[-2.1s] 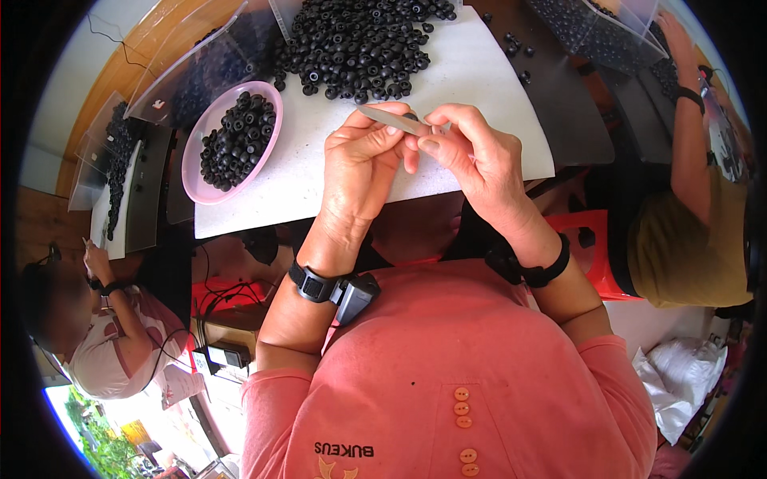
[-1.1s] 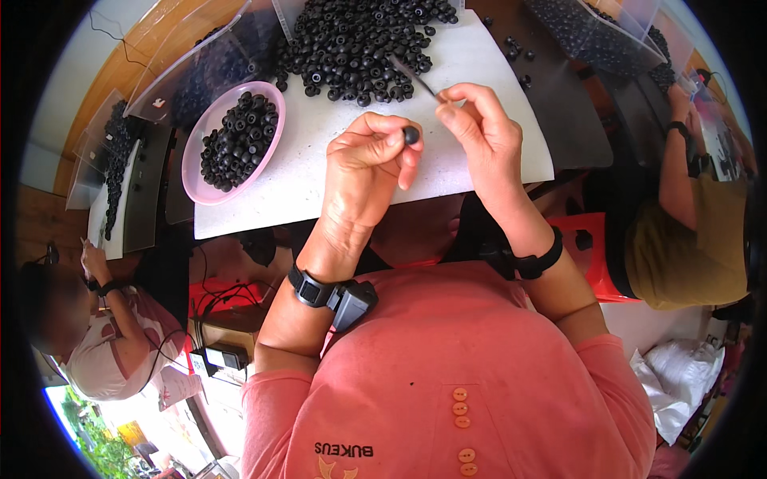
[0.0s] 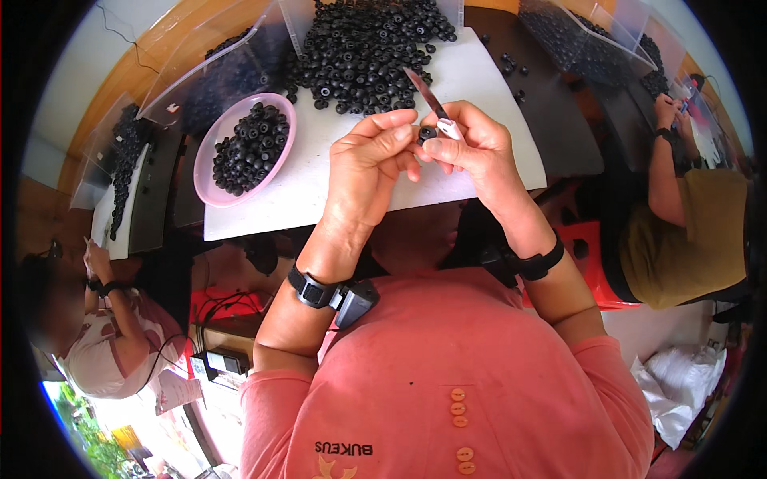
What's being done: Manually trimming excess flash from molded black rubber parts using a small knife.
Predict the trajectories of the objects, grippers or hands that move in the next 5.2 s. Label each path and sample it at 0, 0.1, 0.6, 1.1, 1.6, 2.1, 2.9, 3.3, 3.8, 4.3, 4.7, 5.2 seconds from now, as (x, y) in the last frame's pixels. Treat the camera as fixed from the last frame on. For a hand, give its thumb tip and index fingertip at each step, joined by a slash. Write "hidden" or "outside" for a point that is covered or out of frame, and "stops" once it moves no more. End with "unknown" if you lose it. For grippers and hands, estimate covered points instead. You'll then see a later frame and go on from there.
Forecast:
small knife with white handle: (442, 117) (431, 122) (442, 97) (446, 114) (446, 119) (442, 120) (445, 120) (444, 118) (446, 118) (462, 114) stops
pink plastic bowl: (244, 150) (244, 150) (244, 150) (250, 156) (181, 128) (174, 28) (212, 175) (234, 163) (226, 156) stops
batch of black rubber parts: (251, 148) (251, 148) (251, 148) (252, 154) (180, 124) (184, 27) hidden hidden hidden hidden hidden hidden
left hand: (403, 129)/(412, 118) (406, 131)/(407, 117) (236, 143)/(225, 127) (206, 178)/(204, 179) (132, 162)/(135, 153) (150, 32)/(144, 36) (161, 194)/(162, 191) (188, 178)/(186, 180) (324, 139)/(306, 113) (330, 80)/(290, 76) (326, 70)/(288, 69) (349, 58)/(315, 61)
right hand: (432, 143)/(429, 123) (419, 151)/(418, 128) (446, 101)/(445, 108) (444, 116)/(449, 117) (446, 123)/(452, 120) (444, 129)/(450, 123) (446, 127)/(450, 120) (446, 124)/(451, 118) (447, 126)/(454, 121) (465, 122)/(462, 117) stops

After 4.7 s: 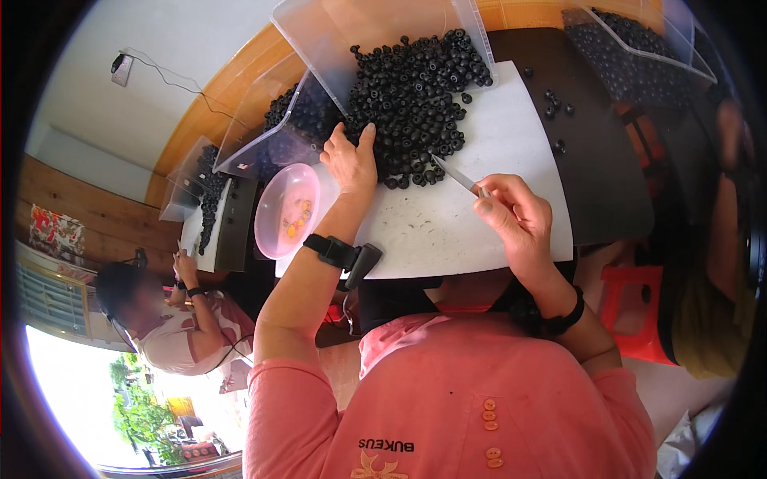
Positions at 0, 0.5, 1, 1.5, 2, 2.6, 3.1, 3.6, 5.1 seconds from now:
small knife with white handle: (477, 190) (477, 191) (477, 187) (476, 183) (475, 182) (493, 167) (504, 168) (499, 168) hidden
pink plastic bowl: (289, 211) (289, 211) (289, 211) (288, 210) (308, 209) (311, 209) (314, 215) stops
left hand: (371, 127)/(339, 125) (389, 115)/(362, 115) (381, 115)/(376, 106) (326, 228)/(315, 210) (345, 233)/(342, 219) (343, 233)/(342, 219) (363, 240)/(357, 224) (458, 187)/(438, 144) (434, 179)/(389, 131)
right hand: (478, 202)/(481, 191) (477, 203)/(480, 191) (475, 199)/(481, 188) (474, 194)/(481, 186) (472, 189)/(480, 184) (490, 177)/(490, 171) (504, 182)/(496, 171) (499, 184)/(492, 172) (479, 119)/(479, 118)

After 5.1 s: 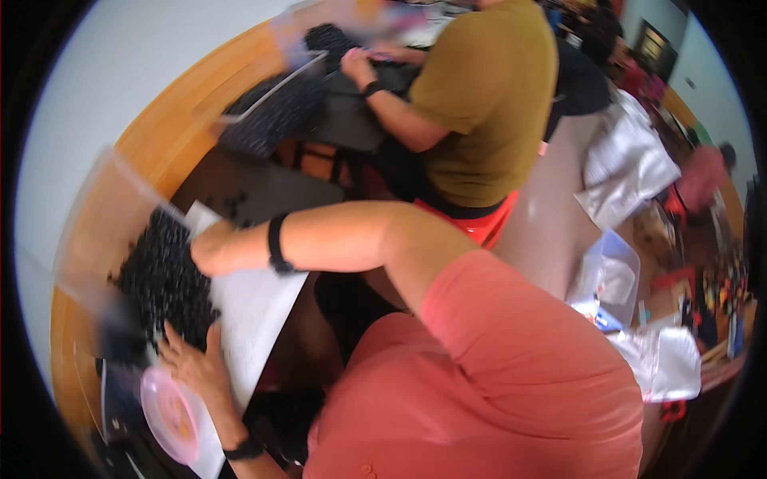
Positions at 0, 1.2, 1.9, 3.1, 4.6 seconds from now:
small knife with white handle: hidden hidden (207, 278) (250, 258) (231, 269)
left hand: (213, 326)/(164, 321) (218, 324)/(173, 310) (220, 325)/(179, 309) (260, 428)/(242, 425) (186, 461)/(168, 455)
right hand: (207, 262)/(208, 262) (213, 302)/(214, 297) (223, 286)/(217, 274) (238, 259)/(223, 255) (235, 283)/(224, 275)

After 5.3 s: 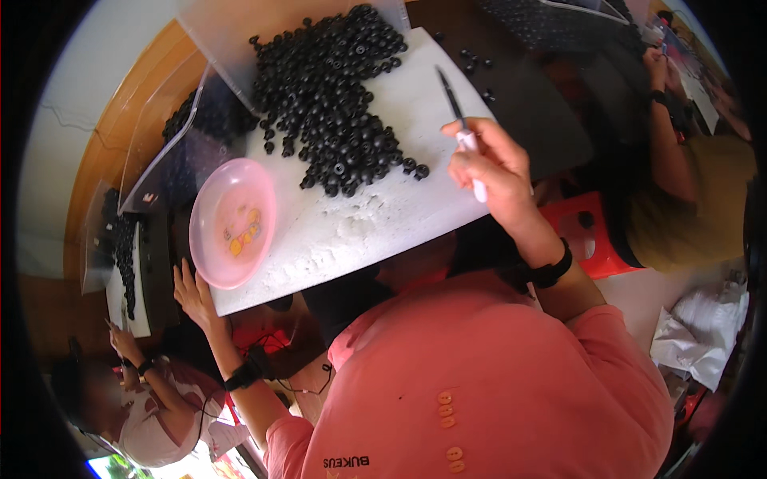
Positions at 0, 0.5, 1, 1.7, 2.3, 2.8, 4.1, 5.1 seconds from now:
small knife with white handle: (464, 132) (451, 143) (442, 150) (411, 160) (411, 164) (412, 167) (463, 127) (459, 132)
black rubber part: hidden hidden hidden hidden hidden hidden (424, 179) (380, 187)
left hand: (199, 275)/(186, 260) (214, 305)/(194, 284) (284, 310)/(282, 307) (396, 189)/(394, 167) (391, 196)/(380, 184) (393, 193)/(385, 184) (357, 180)/(358, 173) (377, 196)/(374, 186)
right hand: (455, 157)/(448, 132) (445, 172)/(437, 143) (434, 180)/(433, 148) (420, 196)/(416, 161) unknown

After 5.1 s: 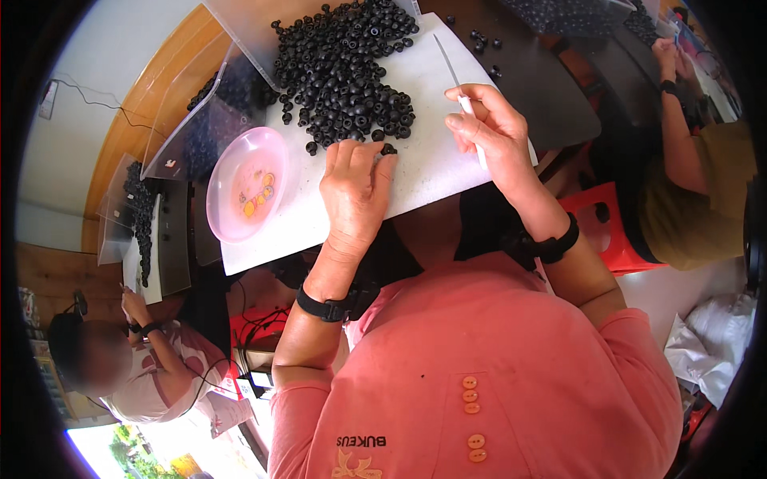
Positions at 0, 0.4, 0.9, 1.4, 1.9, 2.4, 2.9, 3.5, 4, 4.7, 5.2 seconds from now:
small knife with white handle: (463, 98) (463, 99) (460, 103) (458, 107) (459, 108) (457, 109) (457, 109) (449, 112) (417, 113) (434, 94) (448, 87)
black rubber part: (388, 151) (384, 153) (377, 157) (366, 161) (352, 175) (352, 171) (346, 169) (334, 157) (322, 170) (329, 163) (345, 163)
left hand: (386, 162)/(383, 150) (373, 162)/(368, 155) (380, 162)/(375, 154) (372, 167)/(369, 159) (347, 183)/(337, 180) (353, 175)/(347, 170) (338, 170)/(341, 165) (331, 164)/(330, 163) (321, 169)/(319, 164) (327, 169)/(325, 160) (340, 172)/(341, 161)
right hand: (451, 118)/(450, 98) (452, 121)/(451, 100) (449, 125)/(448, 104) (447, 128)/(447, 108) (448, 130)/(447, 108) (446, 131)/(447, 108) (447, 133)/(447, 110) (441, 136)/(435, 106) (414, 139)/(423, 112) (425, 113)/(427, 101) (438, 98)/(431, 93)

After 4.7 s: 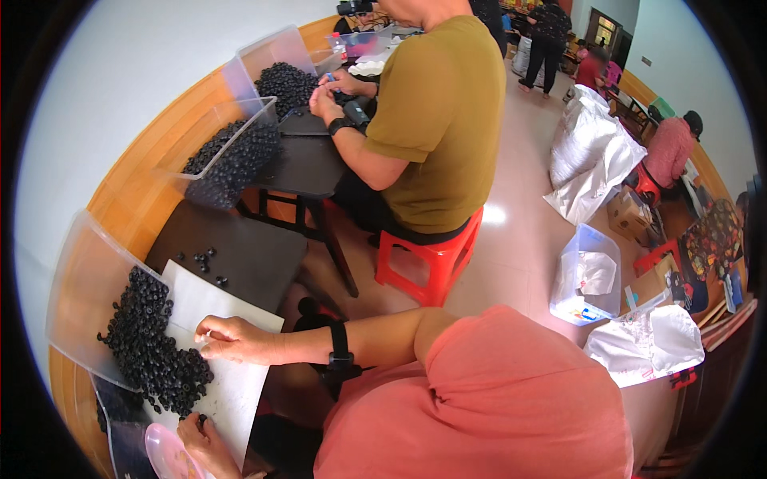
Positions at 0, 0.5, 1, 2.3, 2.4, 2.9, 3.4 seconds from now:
small knife with white handle: (201, 336) (200, 329) (180, 350) (206, 402) (211, 402) stops
black rubber part: (201, 420) (207, 415) (206, 378) hidden hidden hidden hidden
left hand: (206, 424)/(199, 419) (212, 421)/(205, 414) (201, 397)/(198, 384) (205, 411)/(197, 395) (203, 413)/(196, 396) (208, 410)/(201, 396) (210, 409)/(200, 391)
right hand: (206, 354)/(203, 343) (200, 343)/(197, 341) (189, 364)/(184, 363) (222, 401)/(207, 391) (222, 405)/(206, 392) (226, 408)/(211, 395) (225, 398)/(212, 389)

